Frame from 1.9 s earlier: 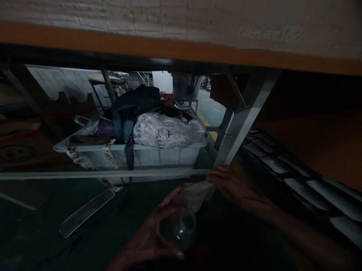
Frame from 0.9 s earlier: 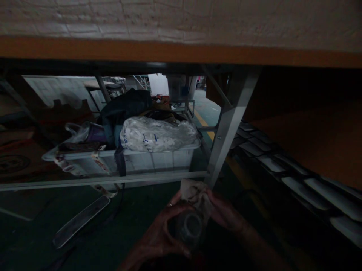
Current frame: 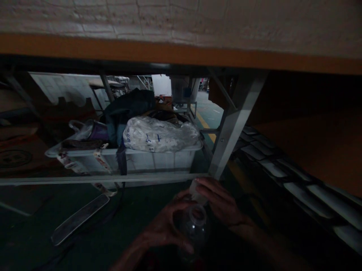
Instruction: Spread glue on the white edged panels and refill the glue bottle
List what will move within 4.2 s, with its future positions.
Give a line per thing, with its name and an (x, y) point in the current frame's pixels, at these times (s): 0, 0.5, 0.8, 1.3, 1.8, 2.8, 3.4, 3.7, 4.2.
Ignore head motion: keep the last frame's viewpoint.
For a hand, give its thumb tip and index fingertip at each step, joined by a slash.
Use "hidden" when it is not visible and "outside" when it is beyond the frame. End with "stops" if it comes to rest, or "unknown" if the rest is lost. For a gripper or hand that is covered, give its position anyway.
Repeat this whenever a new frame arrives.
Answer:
clear plastic bottle: (193, 230) (181, 215) (183, 219) (178, 220) (187, 220) (184, 220) (163, 215) (158, 214) (160, 211)
beige cloth rag: (197, 193) (199, 193) (196, 194) (199, 193) (197, 193) (185, 194) (188, 200) (184, 195) (189, 183)
left hand: (196, 261)/(202, 213) (187, 239)/(186, 198) (188, 245)/(189, 201) (181, 253)/(187, 206) (192, 249)/(193, 204) (187, 248)/(192, 202) (153, 231)/(159, 199) (152, 225)/(156, 197) (158, 224)/(162, 194)
right hand: (208, 195)/(199, 183) (228, 183)/(217, 163) (203, 209)/(197, 176) (208, 184)/(206, 186) (203, 189)/(192, 188) (191, 207)/(180, 195) (209, 192)/(202, 176) (209, 181)/(205, 182) (212, 178)/(210, 174)

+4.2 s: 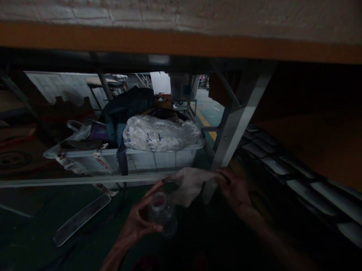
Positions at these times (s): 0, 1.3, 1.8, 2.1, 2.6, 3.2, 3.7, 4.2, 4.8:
clear plastic bottle: (162, 213) (181, 216) (177, 215) (194, 217) (176, 224) (188, 215) (182, 222) (176, 219) (187, 216)
beige cloth rag: (191, 184) (187, 186) (197, 173) (199, 182) (205, 176) (192, 183) (197, 197) (205, 207) (199, 198)
left hand: (161, 227)/(164, 195) (186, 245)/(190, 203) (180, 243)/(185, 201) (196, 254)/(203, 202) (178, 251)/(185, 202) (196, 232)/(193, 190) (182, 251)/(190, 202) (173, 247)/(182, 202) (192, 244)/(196, 202)
right hand: (215, 178)/(212, 174) (221, 191)/(215, 160) (222, 174)/(214, 177) (209, 188)/(202, 188) (226, 165)/(219, 166) (198, 187)/(193, 182) (204, 193)/(191, 172) (203, 192)/(205, 188) (195, 205)/(191, 179)

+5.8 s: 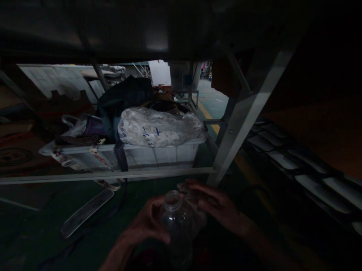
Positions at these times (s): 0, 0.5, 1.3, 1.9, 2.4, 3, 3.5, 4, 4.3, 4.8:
clear plastic bottle: (176, 222) (166, 220) (177, 204) (164, 209) (163, 209) (163, 205) (189, 195) (189, 197) (185, 198) (185, 198)
beige cloth rag: (196, 211) (210, 220) (206, 216) (214, 228) (213, 228) (212, 225) (209, 221) (206, 218) (208, 222) (165, 221)
left hand: (169, 248)/(183, 199) (155, 239)/(172, 195) (183, 220)/(180, 193) (177, 216)/(180, 192) (175, 215)/(182, 193) (177, 211)/(183, 191) (193, 200)/(188, 184) (184, 191)/(188, 191) (168, 191)/(177, 191) (151, 190)/(166, 184)
right hand: (197, 205)/(188, 185) (203, 191)/(197, 190) (201, 202)/(192, 199) (196, 206)/(196, 215) (196, 208)/(193, 213) (196, 202)/(196, 210) unknown

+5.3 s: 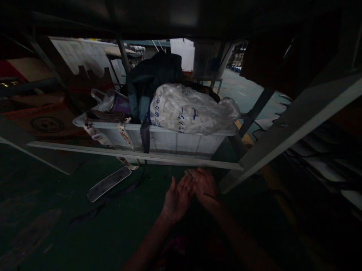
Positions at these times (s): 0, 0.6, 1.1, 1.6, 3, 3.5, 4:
beige cloth rag: (191, 178) (182, 181) (175, 189) (189, 202) (166, 182) (162, 201) (166, 196)
left hand: (174, 177)/(188, 173) (172, 174)/(183, 167) (169, 173)/(181, 166) (157, 177)/(175, 168) (164, 179)/(163, 180) (160, 175)/(157, 185) (158, 175)/(162, 176)
right hand: (189, 184)/(184, 181) (168, 187)/(169, 182) (170, 179)/(172, 177) (183, 174)/(184, 174) (175, 193)/(167, 189) (171, 194)/(165, 197) (166, 197)/(160, 198)

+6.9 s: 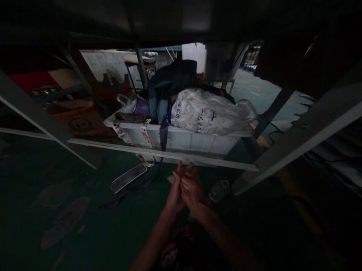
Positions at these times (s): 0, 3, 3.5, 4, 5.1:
beige cloth rag: (180, 188) (202, 195) (197, 210) (192, 210) (239, 227)
left hand: (177, 170)/(184, 162) (161, 168)/(175, 163) (195, 179)/(195, 182) (195, 182)/(194, 186) (210, 187)/(203, 168)
right hand: (176, 182)/(177, 179) (193, 179)/(187, 175) (192, 182)/(192, 177) (196, 172)/(193, 174) (256, 187)/(245, 192)

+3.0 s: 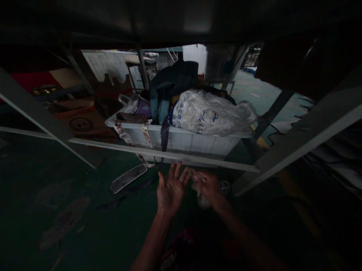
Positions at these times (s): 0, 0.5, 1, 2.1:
beige cloth rag: (201, 195) (196, 210) (192, 210) (238, 227)
left hand: (161, 168)/(175, 163) (195, 180)/(195, 182) (195, 183)/(194, 186) (209, 188)/(202, 169)
right hand: (193, 180)/(187, 175) (192, 182)/(192, 178) (195, 172)/(193, 174) (255, 188)/(244, 192)

